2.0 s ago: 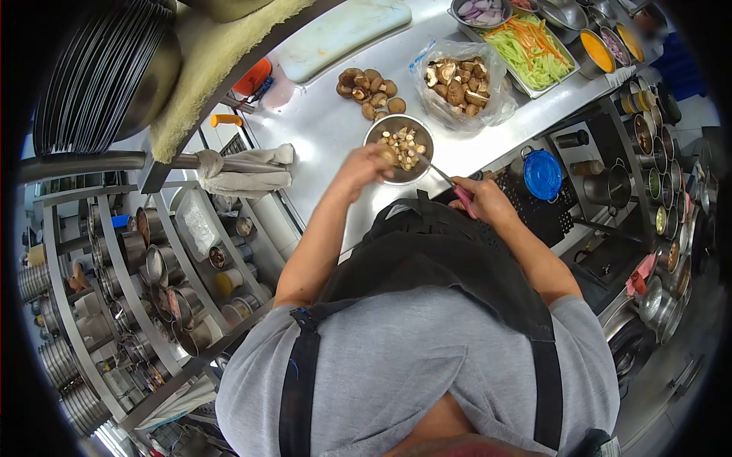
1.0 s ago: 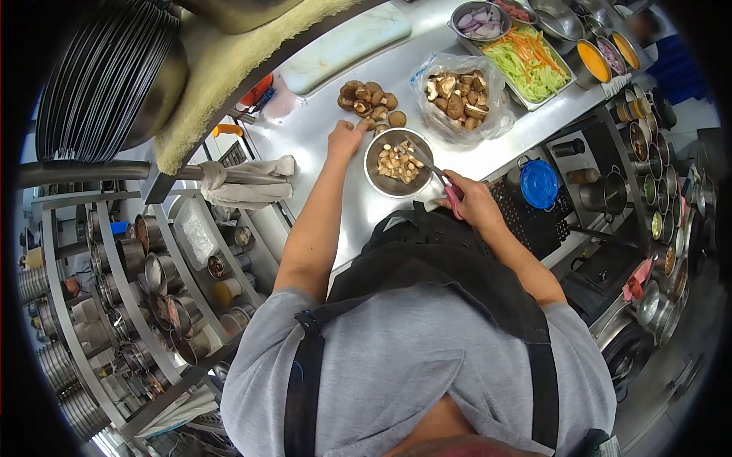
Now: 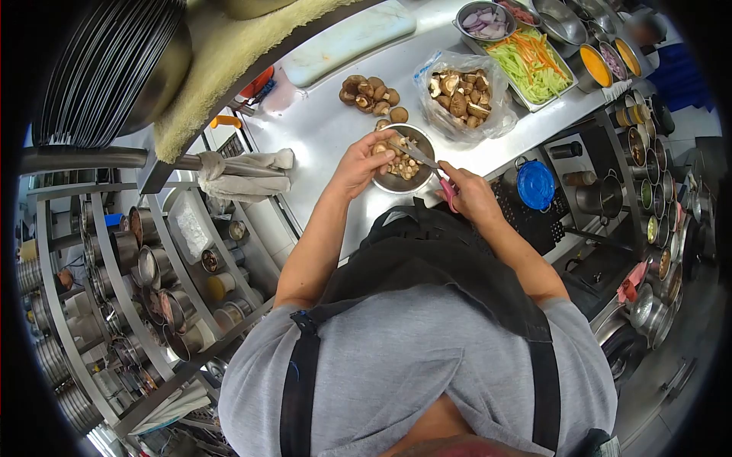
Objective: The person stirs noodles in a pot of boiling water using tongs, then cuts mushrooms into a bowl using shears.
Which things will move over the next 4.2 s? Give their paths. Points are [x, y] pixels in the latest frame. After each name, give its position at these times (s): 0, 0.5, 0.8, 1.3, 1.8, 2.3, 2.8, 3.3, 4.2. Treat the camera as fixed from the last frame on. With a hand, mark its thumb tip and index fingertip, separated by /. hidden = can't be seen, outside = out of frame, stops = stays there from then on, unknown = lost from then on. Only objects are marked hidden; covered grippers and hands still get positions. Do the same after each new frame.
pink-handled kitchen shears: [441, 176] [445, 193] [453, 190] [454, 189] [465, 186] [476, 179] [463, 182] [473, 180] [462, 183]
shiitake mushroom: [381, 149] [405, 174] [410, 156] [424, 140] [430, 123] [438, 105] [446, 127] [453, 123] hidden
left hand: [392, 149]/[394, 130] [414, 168]/[416, 166] [407, 159]/[403, 147] [418, 142]/[416, 131] [425, 121]/[423, 112] [441, 107]/[438, 91] [440, 125]/[437, 108] [449, 122]/[444, 113] [388, 125]/[377, 123]
right hand: [440, 189]/[442, 161] [448, 207]/[450, 194] [446, 207]/[451, 183] [446, 211]/[451, 184] [457, 208]/[467, 182] [465, 202]/[475, 176] [453, 203]/[460, 174] [464, 197]/[472, 174] [456, 206]/[467, 178]

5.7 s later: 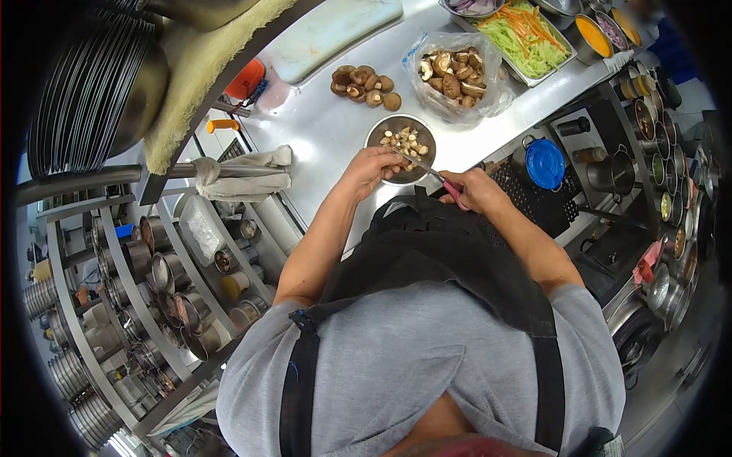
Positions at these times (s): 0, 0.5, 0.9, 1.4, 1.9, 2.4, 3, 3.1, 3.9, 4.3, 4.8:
pink-handled kitchen shears: [440, 179] [452, 174] [451, 174] [468, 158] [491, 142] [472, 156] [448, 162] [445, 165] [454, 180] [458, 175] [477, 119]
shiitake mushroom: [395, 163] [389, 141] [420, 122] [450, 106] hidden hidden hidden hidden hidden hidden hidden
shiitake mushroom: [391, 102] [391, 102] [391, 102] [391, 102] [391, 102] [388, 93] [404, 130] [403, 136] [395, 138] [435, 127] [453, 79]
left hand: [400, 155]/[404, 155] [389, 146]/[391, 131] [413, 127]/[408, 116] [444, 104]/[439, 95] [411, 55]/[407, 45] [402, 96]/[389, 83] [401, 135]/[402, 124] [403, 143]/[403, 131] [396, 140]/[396, 133] [431, 130]/[426, 122] [450, 76]/[446, 73]
right hand: [443, 198]/[442, 174] [447, 200]/[452, 169] [443, 196]/[447, 164] [456, 173]/[461, 149] [479, 157]/[489, 138] [464, 176]/[477, 145] [449, 179]/[453, 149] [445, 184]/[449, 154] [446, 203]/[452, 171] [446, 196]/[449, 162] [470, 139]/[475, 120]

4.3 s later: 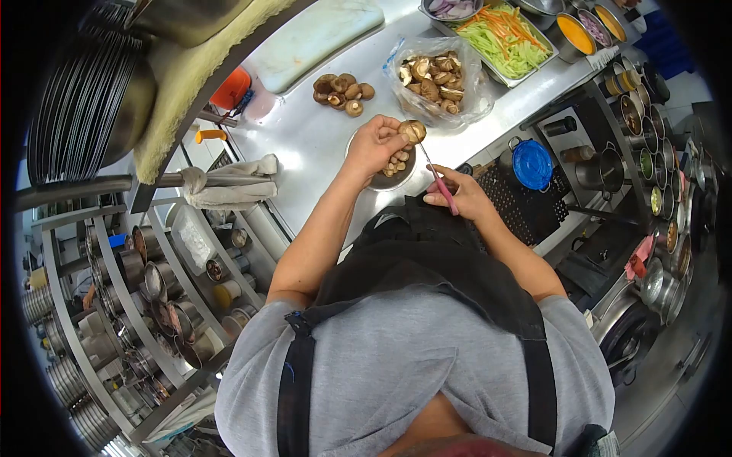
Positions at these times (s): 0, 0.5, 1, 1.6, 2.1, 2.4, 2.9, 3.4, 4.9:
pink-handled kitchen shears: [437, 178] [456, 122] [481, 106] [491, 104] [482, 150] [446, 162] [418, 165] [412, 171] [431, 175]
shiitake mushroom: [412, 131] [430, 84] hidden hidden hidden hidden hidden hidden hidden
shiitake mushroom: [321, 96] [321, 96] [321, 96] [321, 96] [318, 92] [304, 98] [366, 138] [369, 157] [371, 140]
left hand: [408, 134]/[403, 127] [428, 81]/[423, 77] [400, 77]/[385, 66] [325, 61]/[323, 49] [317, 90]/[318, 74] [309, 90]/[311, 94] [356, 126]/[360, 129] [374, 152]/[375, 146] [365, 142]/[365, 129]
right hand: [425, 199]/[429, 165] [448, 142]/[454, 123] [466, 110]/[481, 98] [470, 115]/[483, 100] [468, 173]/[482, 146] [442, 185]/[450, 153] [430, 179]/[425, 158] [416, 191]/[418, 169] [422, 203]/[430, 170]

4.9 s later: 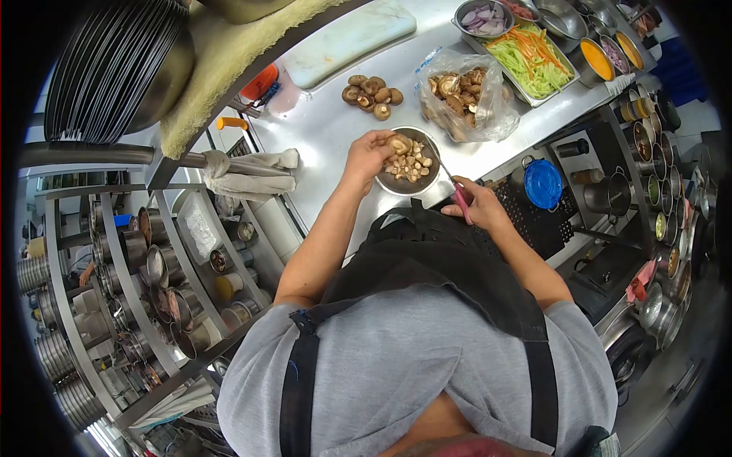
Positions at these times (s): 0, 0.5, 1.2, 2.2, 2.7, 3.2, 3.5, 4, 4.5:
pink-handled kitchen shears: [454, 184] [450, 179] [459, 169] [461, 156] [463, 158] [475, 146] [484, 147] [480, 172] [456, 169]
shiitake mushroom: [399, 144] [441, 134] [457, 122] [437, 95] [453, 108] [460, 98] [450, 82] hidden hidden
shiitake mushroom: [351, 94] [351, 94] [351, 94] [351, 94] [351, 94] [351, 94] [351, 94] [348, 91] [372, 111]
left hand: [394, 145]/[394, 133] [433, 139]/[429, 129] [448, 127]/[444, 126] [434, 93]/[430, 86] [446, 107]/[442, 102] [453, 95]/[451, 95] [449, 79]/[443, 78] [351, 85]/[346, 77] [379, 109]/[376, 101]
right hand: [444, 210]/[453, 179] [436, 202]/[444, 165] [445, 191]/[453, 156] [452, 175]/[459, 157] [451, 178]/[457, 152] [464, 161]/[470, 144] [471, 163]/[477, 147] [468, 197]/[481, 168] [456, 192]/[463, 163]

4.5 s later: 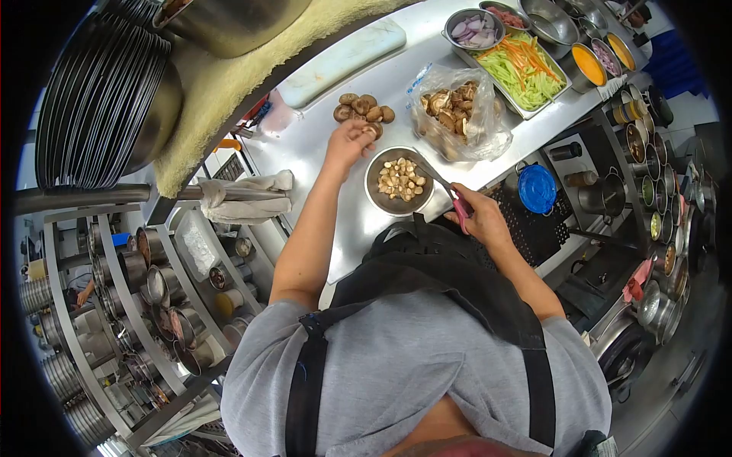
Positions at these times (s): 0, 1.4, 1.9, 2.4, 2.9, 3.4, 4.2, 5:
pink-handled kitchen shears: [450, 190] [448, 211] [459, 206] [457, 201] [446, 187] [445, 196] [447, 210] [449, 215]
shiitake mushroom: [364, 133] [396, 191] hidden hidden hidden hidden hidden hidden
shiitake mushroom: [375, 130] [375, 130] [375, 130] [375, 130] [393, 149] [409, 167] [382, 175] [406, 160]
left hand: [371, 131]/[368, 122] [400, 189]/[398, 186] [391, 82]/[387, 79] [371, 131]/[369, 134] [384, 144]/[388, 143] [405, 170]/[408, 163] [377, 178]/[373, 165] [400, 161]/[397, 149]
right hand: [449, 213]/[456, 183] [453, 225]/[451, 205] [457, 227]/[465, 202] [456, 225]/[464, 194] [446, 205]/[452, 176] [444, 214]/[448, 187] [436, 234]/[439, 201] [443, 241]/[442, 205]

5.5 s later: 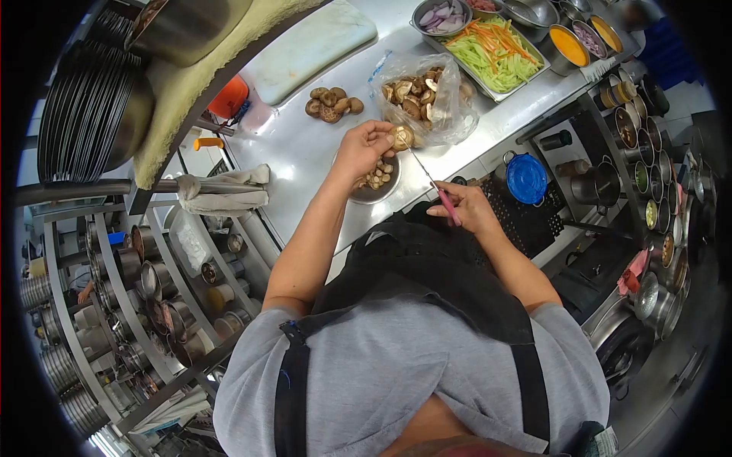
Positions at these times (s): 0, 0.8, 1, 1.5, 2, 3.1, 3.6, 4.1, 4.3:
pink-handled kitchen shears: [437, 189] [468, 173] [461, 171] [417, 170] [395, 189] [404, 190] [436, 158] [451, 174] [440, 177]
shiitake mushroom: hidden hidden [332, 107] [352, 135] [363, 178] [367, 142] [414, 104] hidden hidden
left hand: [393, 135]/[395, 127] [327, 79]/[327, 75] [343, 100]/[342, 97] [344, 131]/[349, 128] [365, 177]/[365, 168] [364, 147]/[360, 135] [407, 105]/[405, 99] [343, 59]/[343, 50] [333, 95]/[336, 87]
right hand: [431, 210]/[435, 184] [462, 201]/[472, 168] [457, 200]/[468, 167] [420, 193]/[423, 162] [399, 213]/[401, 188] [394, 214]/[402, 183] [423, 179]/[433, 156] [438, 195]/[448, 175] [430, 198]/[441, 177]

